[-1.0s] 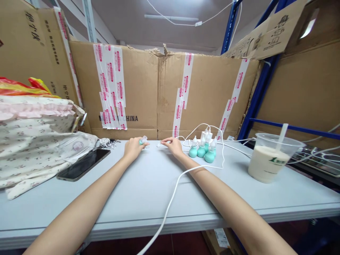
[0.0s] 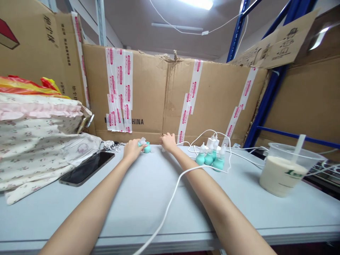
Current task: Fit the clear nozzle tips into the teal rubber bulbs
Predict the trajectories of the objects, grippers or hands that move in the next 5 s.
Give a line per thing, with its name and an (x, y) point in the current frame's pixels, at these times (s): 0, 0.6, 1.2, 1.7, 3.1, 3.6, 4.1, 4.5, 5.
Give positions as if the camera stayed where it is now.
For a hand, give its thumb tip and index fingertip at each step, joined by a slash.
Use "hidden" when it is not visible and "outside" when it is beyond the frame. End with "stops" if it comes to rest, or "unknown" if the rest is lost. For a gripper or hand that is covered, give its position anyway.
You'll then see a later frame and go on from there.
right hand: (161, 142)/(159, 142) (156, 147)/(149, 146) (157, 143)/(155, 143) (161, 150)/(159, 149) (158, 150)/(158, 150) (156, 151)/(157, 150) (160, 151)/(160, 150) (159, 152)/(159, 149) (165, 152)/(163, 149)

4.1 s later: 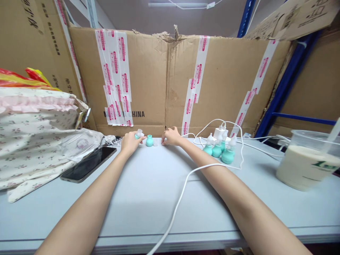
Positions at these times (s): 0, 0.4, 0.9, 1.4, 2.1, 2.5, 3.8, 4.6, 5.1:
teal rubber bulb: (137, 137) (137, 137) (137, 137) (144, 136) (153, 143) (146, 137) (146, 138) (148, 141) (148, 154)
small translucent nozzle tip: (164, 141) (164, 141) (167, 142) (167, 143) (168, 143) (169, 143) (168, 145) (166, 134) (155, 144)
clear nozzle collar: (140, 132) (140, 133) (140, 133) (148, 133) (159, 143) (149, 133) (149, 134) (152, 138) (153, 140)
left hand: (146, 136)/(142, 140) (146, 136)/(142, 141) (146, 138)/(142, 141) (153, 137)/(148, 139) (162, 145)/(156, 147) (156, 139)/(153, 141) (155, 139)/(150, 142) (159, 144)/(154, 148) (162, 151)/(158, 152)
right hand: (163, 145)/(163, 143) (163, 145)/(162, 142) (169, 145)/(167, 142) (163, 135)/(163, 133) (163, 148)/(160, 146) (170, 145)/(169, 141) (169, 145)/(169, 144) (166, 132)/(165, 132) (157, 142)/(157, 144)

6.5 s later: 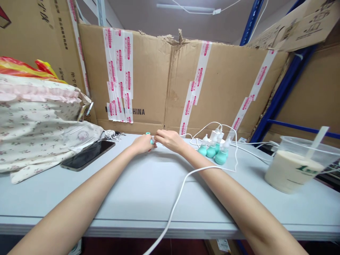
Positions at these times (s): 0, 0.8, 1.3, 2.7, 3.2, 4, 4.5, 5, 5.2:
teal rubber bulb: (151, 142) (152, 144) (150, 144) (150, 146) (150, 147) (148, 130) (142, 128) (148, 133) (147, 133)
small translucent nozzle tip: (155, 138) (155, 140) hidden hidden hidden (166, 133) hidden hidden hidden
left hand: (156, 146)/(150, 151) (156, 149)/(152, 152) (153, 149)/(153, 149) (155, 153)/(151, 152) (156, 154)/(152, 154) (155, 130)/(152, 125) (147, 126)/(144, 122) (155, 134)/(155, 132) (153, 132)/(153, 131)
right hand: (156, 139)/(158, 139) (158, 141)/(157, 141) (154, 142)/(156, 140) (157, 143)/(156, 143) (157, 142)/(156, 143) (168, 131)/(167, 133) (159, 141)/(159, 142) (155, 142)/(156, 143) (155, 142)/(157, 144)

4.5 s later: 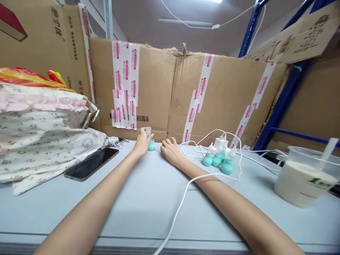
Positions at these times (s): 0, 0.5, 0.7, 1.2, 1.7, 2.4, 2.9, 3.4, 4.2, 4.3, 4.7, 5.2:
teal rubber bulb: (147, 136) (153, 141) (151, 141) (150, 140) (150, 141) (149, 142) (149, 141) (154, 142) (139, 130) (142, 133) (147, 139) (147, 151)
clear nozzle collar: (149, 130) (157, 136) (155, 135) (154, 135) (154, 136) (153, 137) (153, 135) (159, 140) (158, 147) (158, 148) (157, 150) (156, 153)
left hand: (152, 134)/(149, 130) (160, 142)/(159, 140) (158, 140)/(158, 139) (157, 140)/(156, 140) (158, 141)/(157, 141) (157, 142)/(156, 143) (157, 141)/(155, 140) (158, 143)/(155, 141) (145, 128)/(145, 131) (150, 130)/(150, 131) (154, 141)/(152, 138) (153, 146)/(152, 142)
right hand: (163, 148)/(163, 150) (160, 150)/(161, 151) (160, 150)/(161, 152) (160, 151)/(161, 152) (161, 151)/(161, 152) (161, 150)/(162, 150) (161, 149)/(163, 149) (156, 141)/(156, 141) (159, 148)/(159, 144) (158, 149)/(156, 146) (157, 151)/(157, 146) (164, 141)/(162, 138)

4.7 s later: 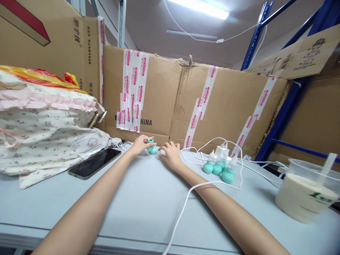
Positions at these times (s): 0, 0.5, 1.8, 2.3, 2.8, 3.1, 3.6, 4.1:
teal rubber bulb: (150, 142) (149, 154) hidden hidden (150, 154) stops
small translucent nozzle tip: hidden hidden (174, 142) (172, 143) (173, 152) (171, 156) stops
left hand: (157, 144)/(155, 142) (155, 150)/(154, 146) (172, 147)/(172, 139) (176, 148)/(174, 142) (148, 132)/(147, 130) (143, 135)/(144, 136) (147, 139)/(146, 140) (152, 151)/(151, 147)
right hand: (159, 155)/(159, 150) (166, 145)/(164, 142) (176, 140)/(173, 141) (174, 141)/(170, 142) (173, 148)/(173, 148) (172, 153)/(172, 153) (171, 150)/(173, 147) (215, 139)/(215, 139)

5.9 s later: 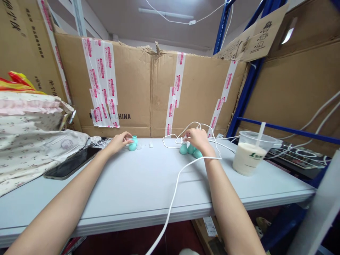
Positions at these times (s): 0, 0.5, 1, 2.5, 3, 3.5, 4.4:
teal rubber bulb: (184, 149) (151, 145) (148, 143) (121, 134) (130, 135) (135, 149) (136, 154)
small translucent nozzle tip: (184, 140) (160, 141) (160, 134) (152, 145) (151, 146) (146, 142) (149, 137)
left hand: (134, 140)/(132, 137) (159, 147)/(160, 136) (159, 141)/(156, 130) (124, 133)/(116, 126) (135, 136)/(130, 127) (145, 146)/(144, 149) (146, 152)/(148, 152)
right hand: (185, 138)/(186, 137) (157, 138)/(159, 138) (163, 131)/(159, 127) (152, 146)/(151, 144) (152, 145)/(151, 143) (147, 141)/(145, 141) (151, 134)/(150, 137)

